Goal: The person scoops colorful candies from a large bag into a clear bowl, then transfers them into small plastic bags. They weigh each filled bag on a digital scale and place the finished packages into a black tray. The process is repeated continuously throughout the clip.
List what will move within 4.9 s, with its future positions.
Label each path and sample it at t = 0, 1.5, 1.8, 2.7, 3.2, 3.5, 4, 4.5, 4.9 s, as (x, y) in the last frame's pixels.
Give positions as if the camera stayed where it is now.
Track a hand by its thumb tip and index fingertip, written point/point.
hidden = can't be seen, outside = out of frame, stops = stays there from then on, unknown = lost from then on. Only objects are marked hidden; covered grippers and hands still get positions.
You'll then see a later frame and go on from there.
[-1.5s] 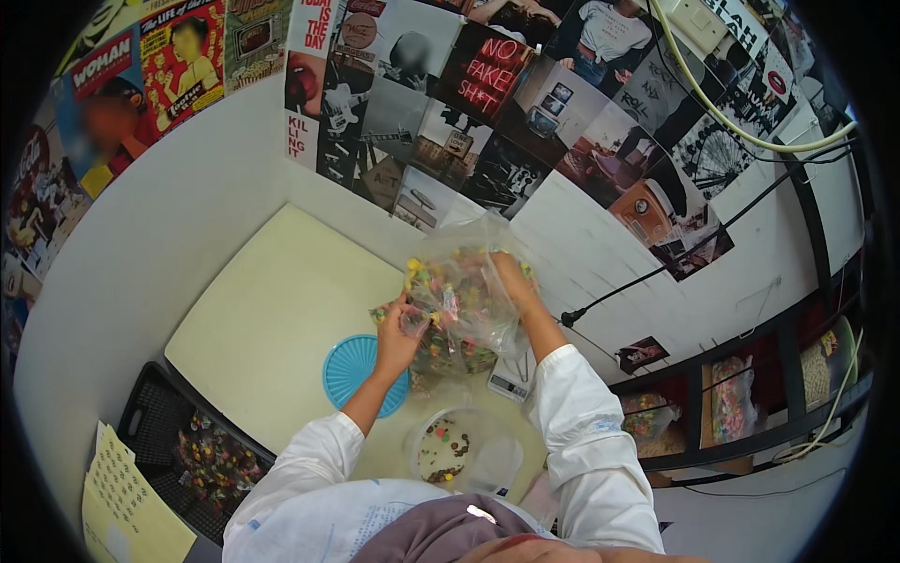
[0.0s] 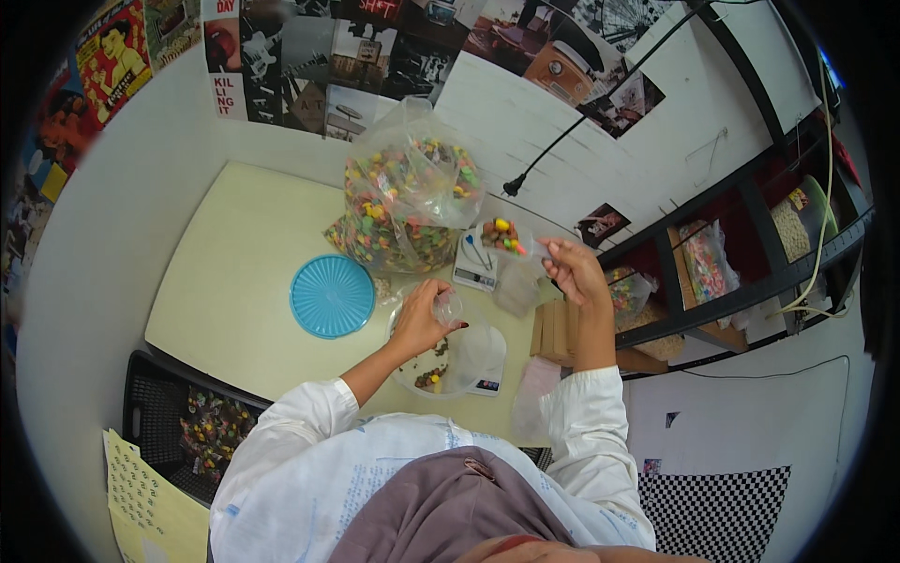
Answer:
clear plastic scoop: (508, 239) (467, 336) (508, 242) (408, 165) (406, 184) (413, 175) (464, 171) (475, 303) (482, 304)
small clear plastic candy bag: (446, 307) (451, 340) (444, 334) (382, 250) (384, 248) (382, 253) (428, 295) (443, 312) (435, 317)
left hand: (463, 327)/(447, 293) (466, 359)/(453, 330) (463, 354)/(448, 328) (403, 256)/(381, 240) (405, 257)/(381, 238) (404, 262)/(380, 243) (447, 311)/(429, 279) (463, 330)/(446, 294) (455, 339)/(439, 306)
right hand: (551, 244)/(539, 241) (496, 343)/(495, 328) (554, 255)/(552, 243) (414, 157)/(408, 151) (414, 171)/(406, 170) (428, 163)/(419, 163) (517, 175)/(505, 170) (529, 284)/(522, 280) (528, 306)/(520, 299)

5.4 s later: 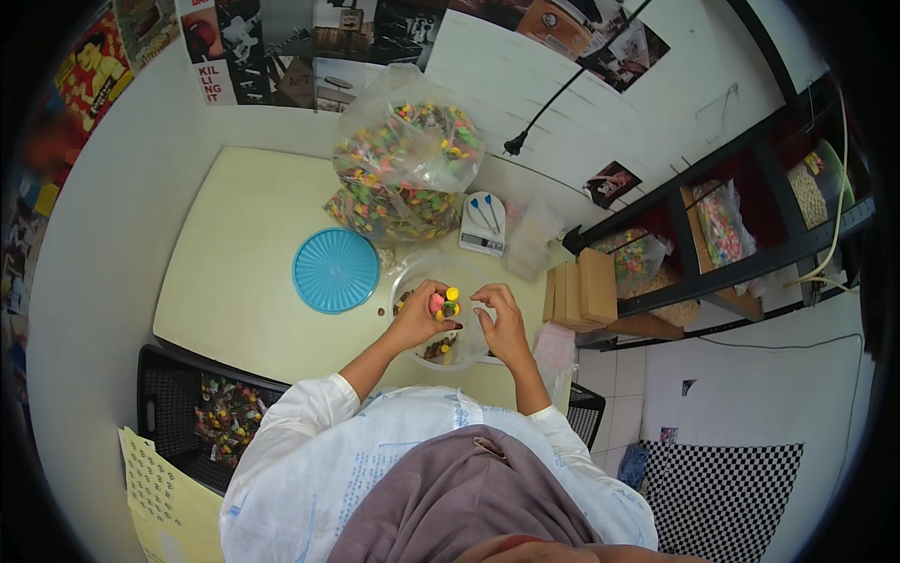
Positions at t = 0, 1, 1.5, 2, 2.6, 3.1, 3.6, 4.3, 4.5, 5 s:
clear plastic scoop: (472, 305) (436, 319) (430, 338) (440, 331) (454, 323) (438, 326) (428, 327) (433, 321) (435, 319) hidden
small clear plastic candy bag: (444, 304) hidden hidden (381, 291) (446, 328) (428, 294) (409, 282) (418, 293) (423, 302) (431, 314)
left hand: (455, 328)/(449, 296) (380, 315)/(383, 301) (379, 319)/(382, 312) (394, 295)/(392, 277) (450, 355)/(470, 312) (447, 325)/(447, 281) (433, 300)/(422, 269) (440, 305)/(425, 282) (438, 311)/(431, 288) (444, 323)/(443, 302)
right hand: (476, 312)/(474, 301) (464, 320)/(462, 319) (457, 339)/(454, 337) (466, 329)/(464, 326) (465, 332)/(464, 325) (448, 312)/(442, 308) (452, 341)/(438, 336) (434, 338)/(425, 325) (459, 316)/(451, 308) (463, 316)/(460, 305)

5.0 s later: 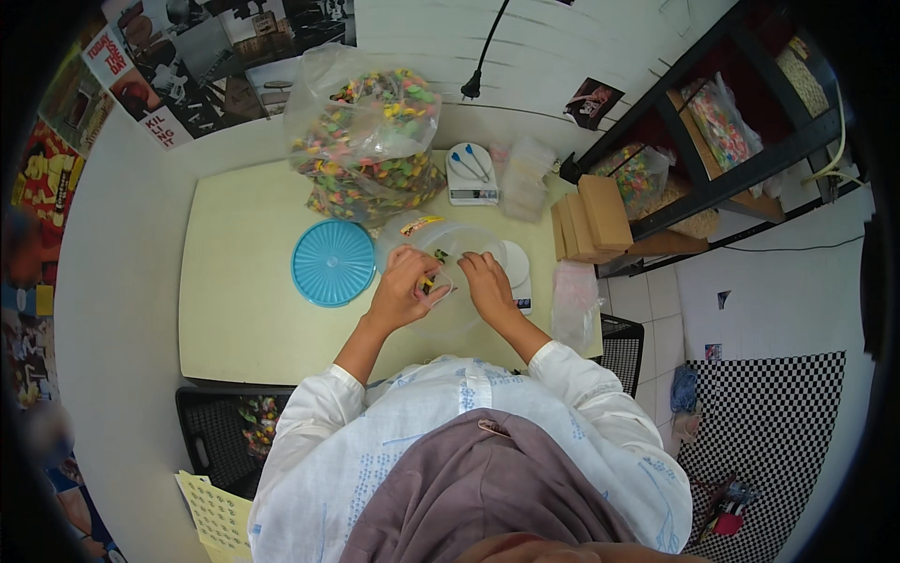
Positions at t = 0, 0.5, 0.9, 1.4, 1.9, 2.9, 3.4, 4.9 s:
clear plastic scoop: hidden hidden hidden (429, 245) (460, 247) (463, 243) hidden hidden
small clear plastic candy bag: (429, 284) (431, 253) (443, 260) (386, 254) (387, 262) (425, 254) (424, 265) (436, 282)
left hand: (445, 290)/(438, 269) (449, 261)/(435, 238) (460, 269)/(450, 246) (413, 252)/(391, 237) (414, 269)/(388, 249) (450, 270)/(430, 250) (447, 283)/(431, 257) (432, 266)/(438, 258)
right hand: (469, 275)/(463, 265) (456, 281)/(440, 280) (431, 266)/(423, 259) (472, 253)/(464, 247) (506, 256)/(496, 249) (502, 261)/(490, 249) (458, 274)/(450, 264) (454, 270)/(452, 256)

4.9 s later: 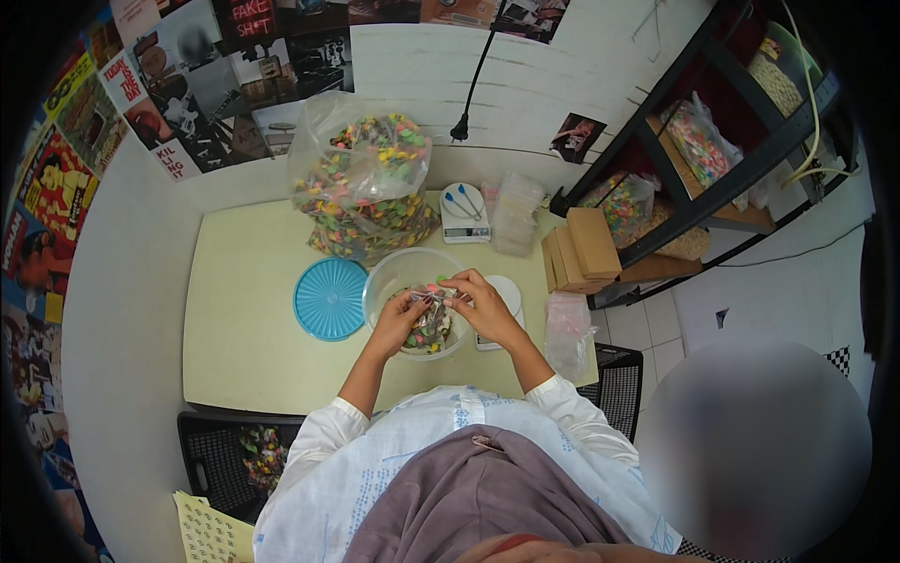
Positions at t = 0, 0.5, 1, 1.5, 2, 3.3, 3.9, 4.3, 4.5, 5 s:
small clear plastic candy bag: (430, 315) (430, 317) (429, 310) (429, 306) (426, 321) (501, 301) stops
left hand: (426, 301)/(432, 294) (426, 300)/(434, 293) (423, 301)/(432, 281) (419, 297)/(427, 276) (413, 292)/(424, 282) (419, 308)/(425, 293) (416, 309)/(420, 297) (412, 308)/(414, 298) stops
right hand: (447, 303)/(444, 291) (443, 302)/(444, 293) (440, 307)/(440, 298) (443, 304)/(446, 295) (446, 303)/(444, 285) (527, 301)/(529, 300) (519, 350)/(525, 341) stops

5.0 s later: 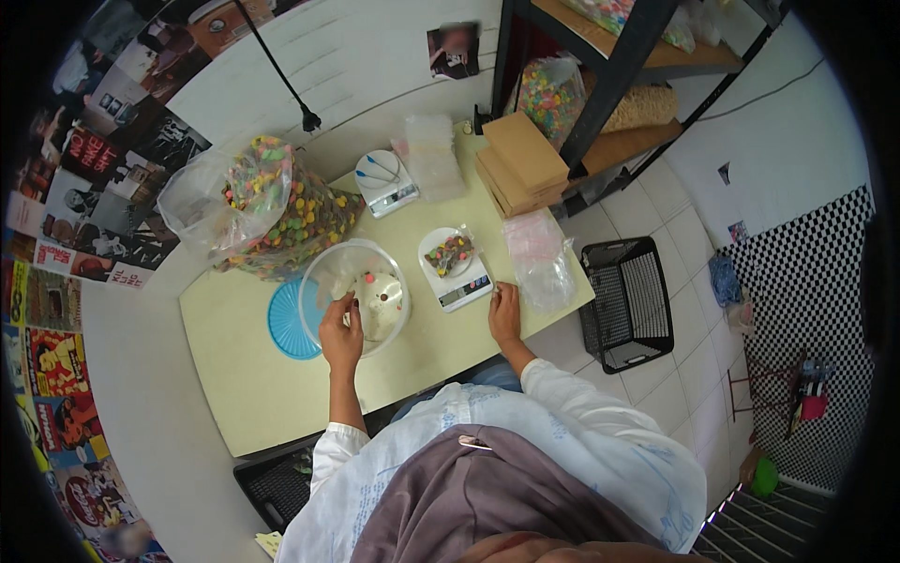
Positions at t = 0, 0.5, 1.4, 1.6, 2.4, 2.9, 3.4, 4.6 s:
small clear plastic candy bag: (450, 255) (450, 255) (450, 255) (450, 255) (450, 255) (452, 254) (449, 246) (377, 326)
left hand: (354, 305)/(353, 295) (357, 305)/(354, 295) (355, 306)/(352, 295) (354, 307)/(352, 296) (356, 306)/(352, 295) (357, 305)/(353, 295) (358, 305)/(354, 295) (388, 312)/(385, 296)
right hand: (496, 293)/(499, 283) (480, 244)/(488, 243) (483, 270)/(491, 250) (480, 273)/(489, 252) (479, 271)/(488, 251) (476, 254)/(482, 246) (471, 233)/(476, 233) (382, 287)/(375, 286)

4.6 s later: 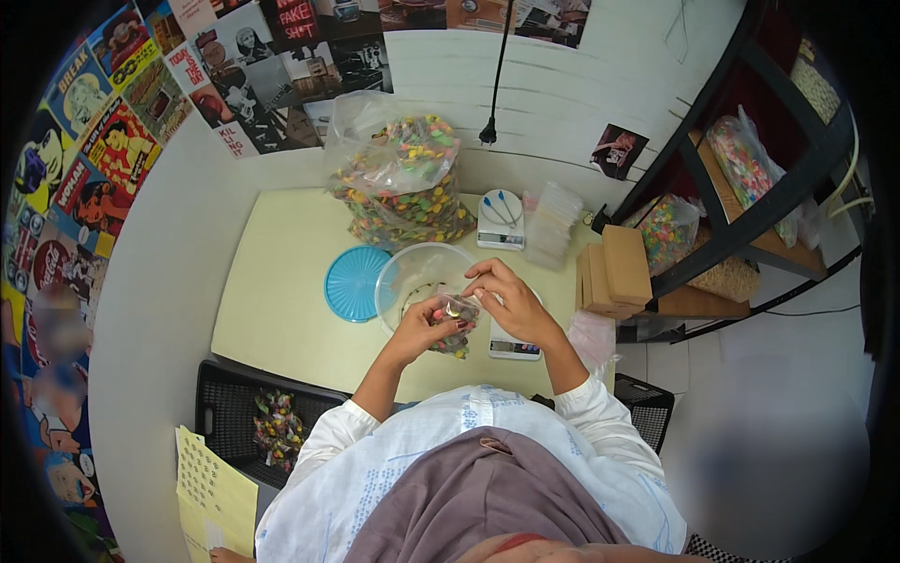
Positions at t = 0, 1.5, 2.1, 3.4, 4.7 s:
right hand: (474, 298)/(468, 294) (454, 315)/(453, 310) (462, 308)/(463, 310) (459, 309)/(459, 303) (470, 317)/(471, 312)

